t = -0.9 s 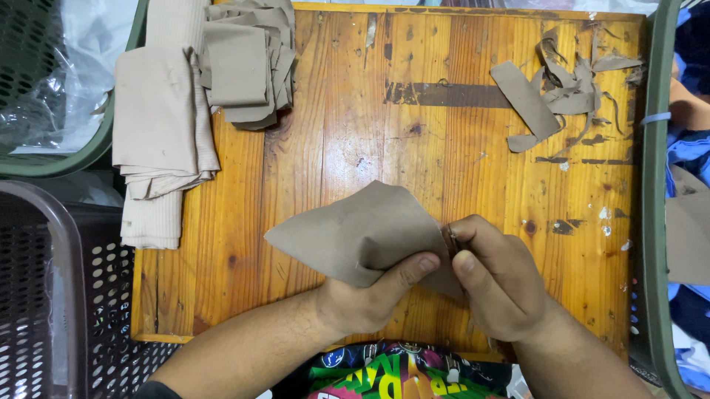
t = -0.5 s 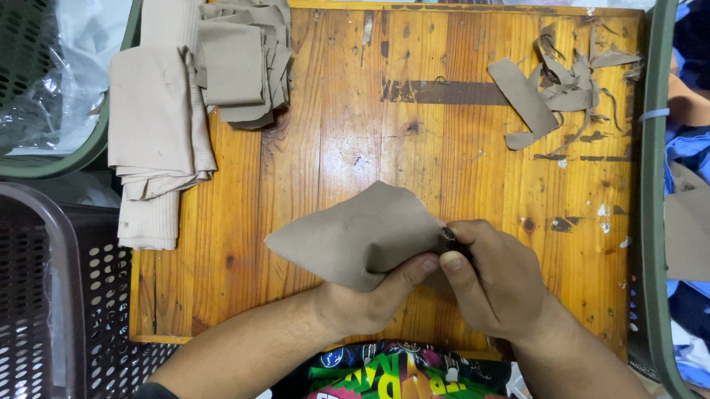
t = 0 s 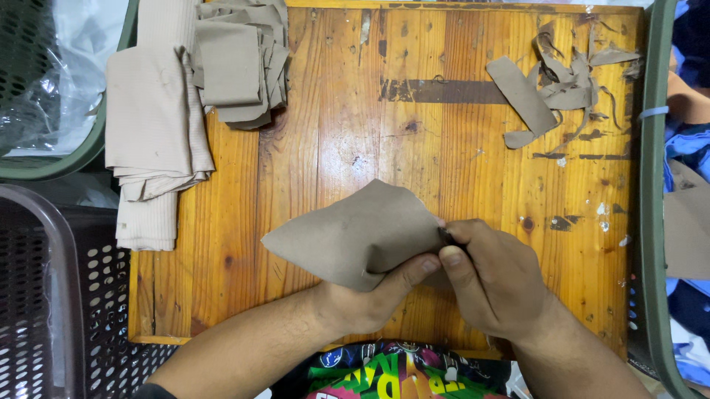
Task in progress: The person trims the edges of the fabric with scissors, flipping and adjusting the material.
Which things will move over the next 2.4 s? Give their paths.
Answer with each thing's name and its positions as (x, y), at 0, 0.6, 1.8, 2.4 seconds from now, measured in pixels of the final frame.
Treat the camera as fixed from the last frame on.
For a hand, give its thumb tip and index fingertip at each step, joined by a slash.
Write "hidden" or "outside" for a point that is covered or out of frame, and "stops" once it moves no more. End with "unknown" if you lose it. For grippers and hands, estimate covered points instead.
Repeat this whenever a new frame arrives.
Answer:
taupe fabric piece: (355, 232) (356, 232) (363, 159) (371, 159)
black thread snips: (451, 241) (453, 238) (507, 167) (515, 190)
left hand: (429, 259)/(447, 235) (429, 257)/(441, 259) (299, 138)/(338, 133) (324, 162)/(359, 144)
right hand: (453, 253)/(444, 235) (450, 251)/(444, 234) (476, 178)/(472, 161) (469, 180)/(479, 163)

